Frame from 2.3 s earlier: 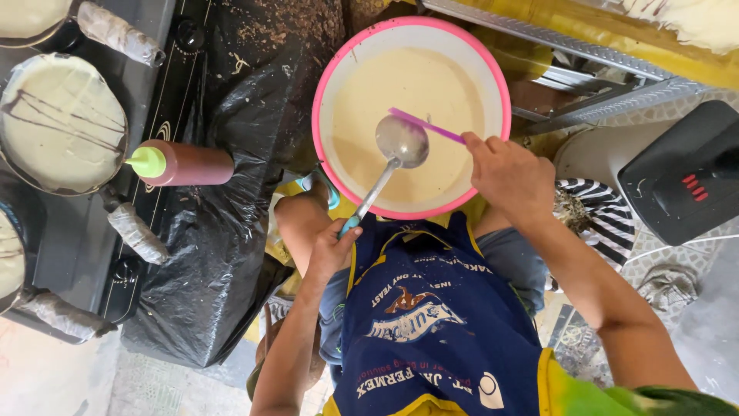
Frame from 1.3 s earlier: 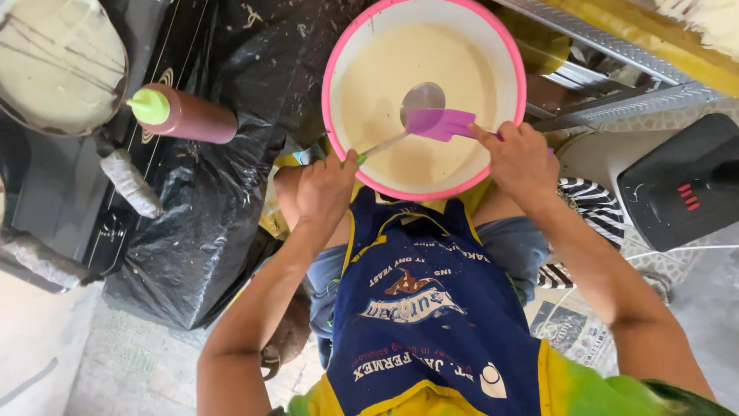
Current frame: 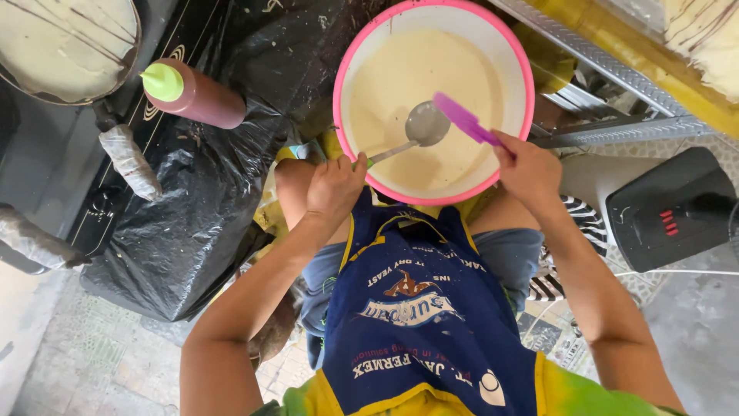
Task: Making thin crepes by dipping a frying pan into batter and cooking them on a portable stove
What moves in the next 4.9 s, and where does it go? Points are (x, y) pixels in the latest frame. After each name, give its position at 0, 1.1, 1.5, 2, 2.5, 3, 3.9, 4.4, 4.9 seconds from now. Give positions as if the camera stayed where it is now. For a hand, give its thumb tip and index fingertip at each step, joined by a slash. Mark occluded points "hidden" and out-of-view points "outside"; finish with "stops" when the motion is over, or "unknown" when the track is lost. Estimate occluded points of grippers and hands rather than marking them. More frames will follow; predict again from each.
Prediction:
metal ladle with green handle: (409, 143) (385, 148) (380, 152) (384, 163) (393, 189) stops
purple plastic spatula: (473, 125) outside outside outside outside outside outside outside hidden
black frying pan with wrapped handle: (63, 37) (63, 37) (63, 37) (63, 37) (63, 37) outside (82, 9) stops
left hand: (352, 160)/(361, 153) (356, 174)/(354, 159) (386, 182)/(381, 181) (408, 176)/(404, 163) (104, 126)/(136, 137) outside/(26, 30) (341, 182)/(317, 181) (357, 184)/(336, 183) (413, 168)/(367, 122)
right hand: (496, 152)/(494, 139) outside outside (419, 171)/(420, 167) outside outside (715, 35)/outside outside (429, 91)/(386, 129)

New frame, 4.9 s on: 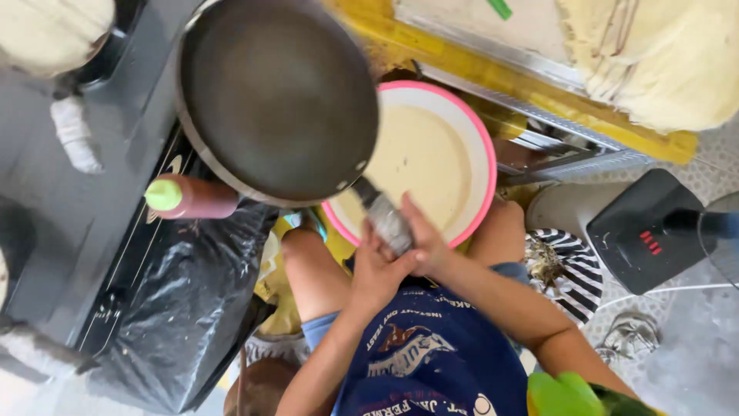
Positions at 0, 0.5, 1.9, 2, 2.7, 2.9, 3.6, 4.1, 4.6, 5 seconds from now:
metal ladle with green handle: (396, 263) (396, 263) (396, 263) (396, 263) (396, 263) (396, 263) (435, 221) (488, 195) (425, 200) (425, 164)
chocolate squeeze bottle with green cap: (194, 198) (194, 198) (509, 214) (496, 237) (315, 133) (241, 142) (215, 171) stops
black frying pan with wrapped handle: (278, 102) (51, 390) (418, 186) (416, 183) (225, 185) (140, 218) (321, 188) (360, 173) (376, 163) (354, 160)
left hand: (417, 255)/(368, 213) (232, 411)/(212, 409) (397, 287)/(398, 291) (396, 285)/(398, 288) (280, 310)/(285, 305) (253, 338)/(253, 328) (338, 303)/(334, 314) (337, 271)/(322, 265) (347, 237)/(349, 254) (336, 238)/(353, 251)
right hand: (421, 184)/(386, 220) (214, 237)/(216, 167) (484, 236)/(513, 192) (475, 256)/(489, 205) (306, 151)/(310, 101) (232, 170)/(232, 129) (458, 229)/(449, 206) (555, 208)/(556, 192) (514, 226)/(502, 198) (508, 205)/(496, 177)

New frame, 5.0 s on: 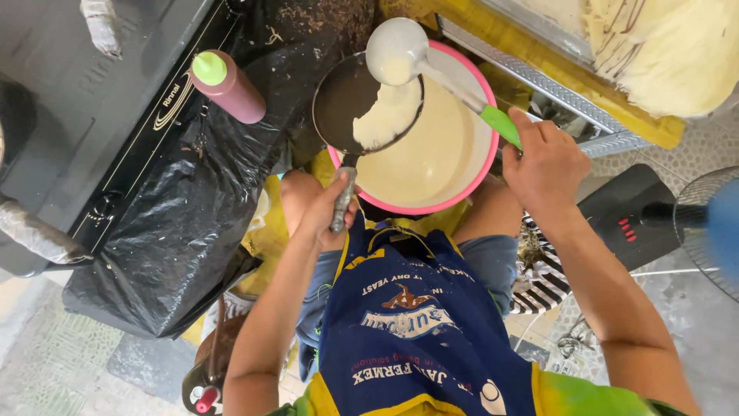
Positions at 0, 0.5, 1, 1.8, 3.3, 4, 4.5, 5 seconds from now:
metal ladle with green handle: (448, 86) (451, 133) (479, 127) (520, 111) (470, 211) stops
black frying pan with wrapped handle: (368, 103) (417, 91) (448, 141) (457, 135) (347, 146) outside outside outside
black frying pan with wrapped handle: (37, 233) (37, 233) (37, 233) (37, 233) (37, 233) outside outside outside
thin crepe with chocolate stripes: outside outside outside outside outside outside outside (672, 55)
left hand: (344, 172)/(357, 191) (393, 168)/(405, 186) (404, 203)/(395, 216) (401, 214)/(398, 226) (311, 196)/(301, 197) outside/(34, 195) unknown
right hand: (517, 144)/(511, 111) (521, 187)/(515, 161) (519, 189)/(524, 162) (561, 188)/(574, 159) (16, 219)/(44, 227) (236, 97)/(176, 92) (598, 130)/(588, 107) (650, 114)/(688, 68)

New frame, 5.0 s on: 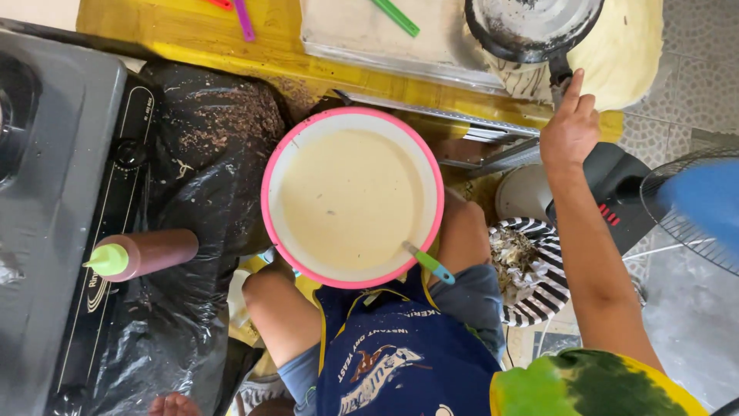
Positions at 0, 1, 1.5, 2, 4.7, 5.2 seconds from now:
chocolate squeeze bottle with green cap: (146, 254) (146, 254) (380, 237) (455, 222) (141, 245) (141, 245)
black frying pan with wrapped handle: (533, 14) outside (301, 229) (379, 216) hidden hidden
thin crepe with chocolate stripes: (600, 58) (600, 58) (600, 58) (600, 58) (585, 42) (580, 61)
right hand: (569, 113)/(584, 69) (190, 241)/(188, 165) (370, 254)/(361, 194) (439, 250)/(446, 189) (494, 10)/(499, 13) (444, 26)/(442, 21)

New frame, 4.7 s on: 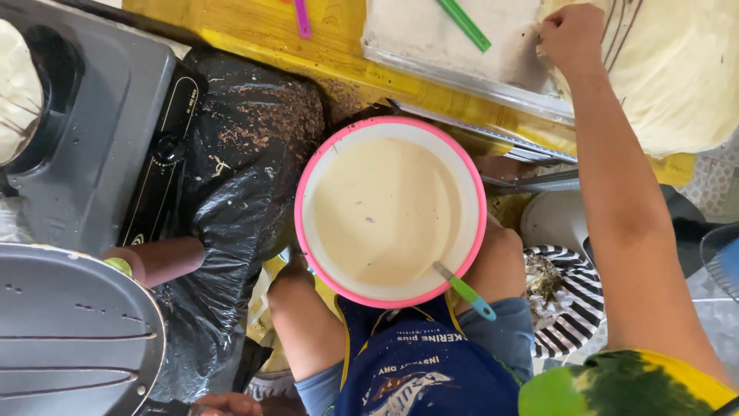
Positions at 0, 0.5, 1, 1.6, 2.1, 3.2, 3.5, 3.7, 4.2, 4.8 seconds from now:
metal ladle with green handle: (462, 289) (462, 289) (462, 289) (462, 289) (455, 258) (416, 260) (405, 296) (409, 303) (444, 246) (494, 276)
black frying pan with wrapped handle: hidden hidden (82, 316) (234, 224) (354, 237) (340, 214) (331, 193) (374, 191) (414, 234) (427, 232)
thin crepe with chocolate stripes: (647, 64) (631, 86) stops
right hand: (546, 22)/(551, 25) (493, 39)/(491, 33) (545, 88)/(538, 93) (550, 254)/(558, 240) (486, 237)/(487, 235) (504, 253)/(492, 232) (513, 286)/(497, 268) (505, 290)/(494, 272) (512, 269)/(512, 245) (570, 303)/(573, 277)

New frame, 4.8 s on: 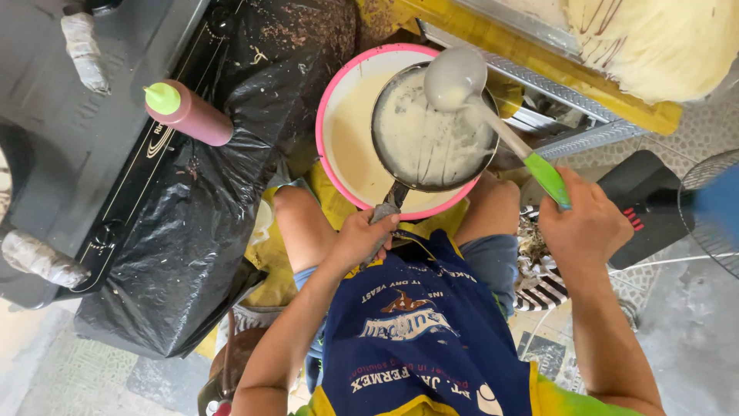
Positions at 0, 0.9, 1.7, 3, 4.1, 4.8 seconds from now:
metal ladle with green handle: (494, 121) (474, 151) (416, 146) (418, 168) (436, 138) (420, 163)
black frying pan with wrapped handle: (435, 127) (394, 116) (397, 101) (382, 88) (374, 90) (375, 86)
left hand: (395, 220)/(390, 233) (344, 199)/(322, 202) (342, 188)/(325, 179) (344, 191)/(318, 184) stops
right hand: (556, 195)/(563, 167) (511, 185)/(524, 175) (452, 158)/(455, 154) (460, 191)/(455, 186) (464, 167)/(461, 166) (450, 196)/(445, 180)

